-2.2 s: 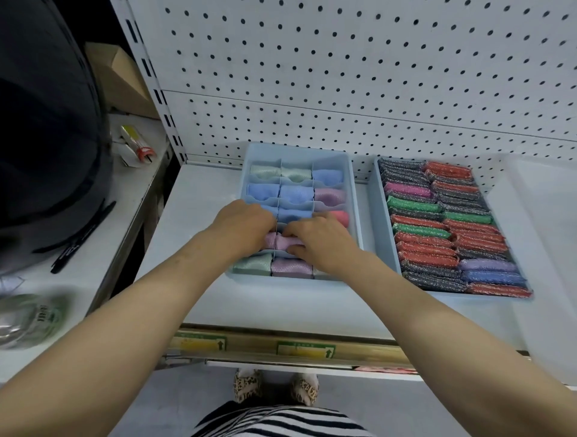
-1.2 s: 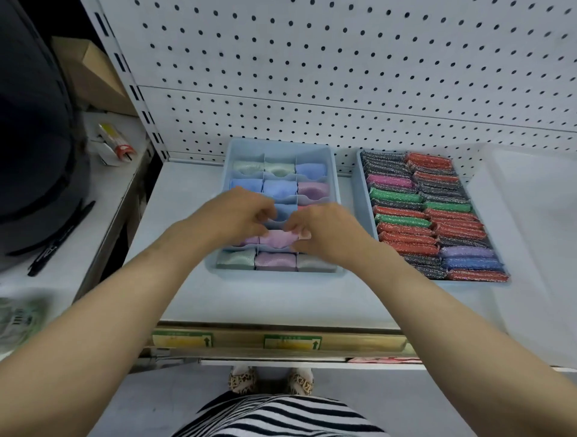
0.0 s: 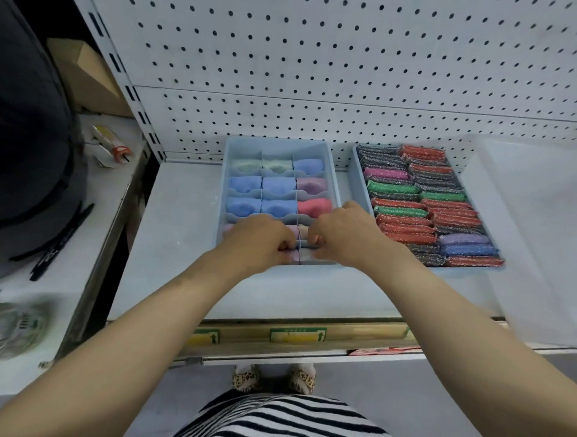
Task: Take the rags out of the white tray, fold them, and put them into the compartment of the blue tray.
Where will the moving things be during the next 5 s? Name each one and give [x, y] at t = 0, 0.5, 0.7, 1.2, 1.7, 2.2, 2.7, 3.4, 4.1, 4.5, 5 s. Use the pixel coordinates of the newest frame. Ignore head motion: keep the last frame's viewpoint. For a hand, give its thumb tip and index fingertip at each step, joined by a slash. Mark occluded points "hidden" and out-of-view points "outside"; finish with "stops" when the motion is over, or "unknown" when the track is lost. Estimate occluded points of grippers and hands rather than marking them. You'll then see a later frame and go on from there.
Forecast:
left hand: [298, 253]/[285, 254] [323, 218]/[315, 217] [387, 218]/[383, 196] [416, 230]/[399, 196] [439, 249]/[412, 201] [434, 208]/[410, 177] [414, 181]/[392, 156] [400, 170]/[386, 149] [417, 206]/[404, 177] [422, 214]/[404, 185] [357, 214]/[335, 200]
right hand: [308, 243]/[318, 244] [334, 207]/[329, 195] [409, 194]/[407, 173] [426, 213]/[423, 187] [437, 217]/[430, 191] [436, 196]/[435, 171] [429, 178]/[427, 157] [413, 169]/[410, 149] [432, 209]/[428, 183] [433, 216]/[426, 191] [451, 204]/[455, 187]

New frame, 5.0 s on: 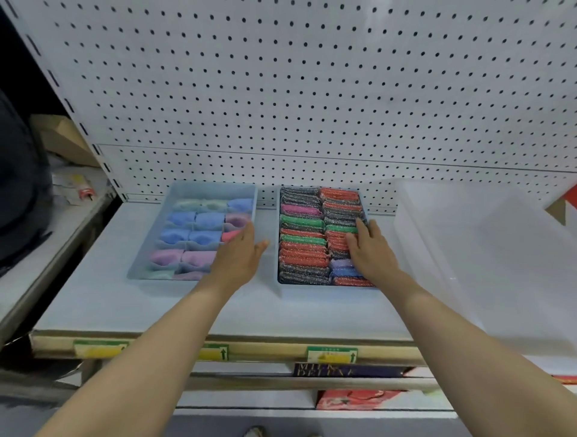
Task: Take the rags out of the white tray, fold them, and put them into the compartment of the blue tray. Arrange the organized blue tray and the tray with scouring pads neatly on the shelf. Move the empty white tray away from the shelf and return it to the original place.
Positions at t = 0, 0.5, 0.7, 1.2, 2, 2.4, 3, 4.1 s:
white plastic tray: [482, 261] [482, 261] [482, 261] [482, 261] [482, 261] [482, 261] [463, 264] outside
left hand: [264, 240]/[250, 229] [270, 239]/[260, 228] [271, 238]/[259, 226] [254, 233]/[247, 217] [245, 243]/[240, 228] [311, 205]/[288, 193] [452, 255]/[434, 271] outside
right hand: [348, 233]/[359, 220] [330, 229]/[341, 210] [294, 235]/[304, 214] [294, 236]/[304, 216] [295, 237]/[305, 217] [354, 215]/[355, 200] outside [427, 338]/[409, 327]

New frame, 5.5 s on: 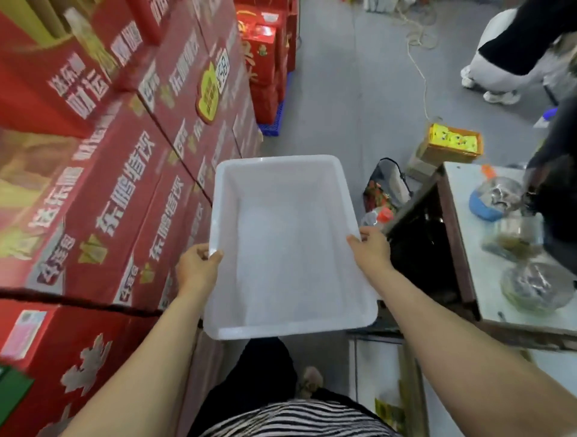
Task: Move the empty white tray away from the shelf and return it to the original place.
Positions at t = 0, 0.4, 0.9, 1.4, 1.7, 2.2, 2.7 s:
white plastic tray: [287, 248] [291, 167] [314, 96] [301, 32] [284, 11] [252, 14] [238, 19]
left hand: [218, 249]/[214, 249] [235, 151]/[229, 152] [275, 68]/[270, 68] [273, 12]/[267, 15] outside/[256, 2] outside/[242, 3] [239, 2]/[235, 7]
right hand: [350, 237]/[351, 234] [336, 144]/[341, 146] [354, 68]/[357, 68] outside/[335, 0] outside outside outside

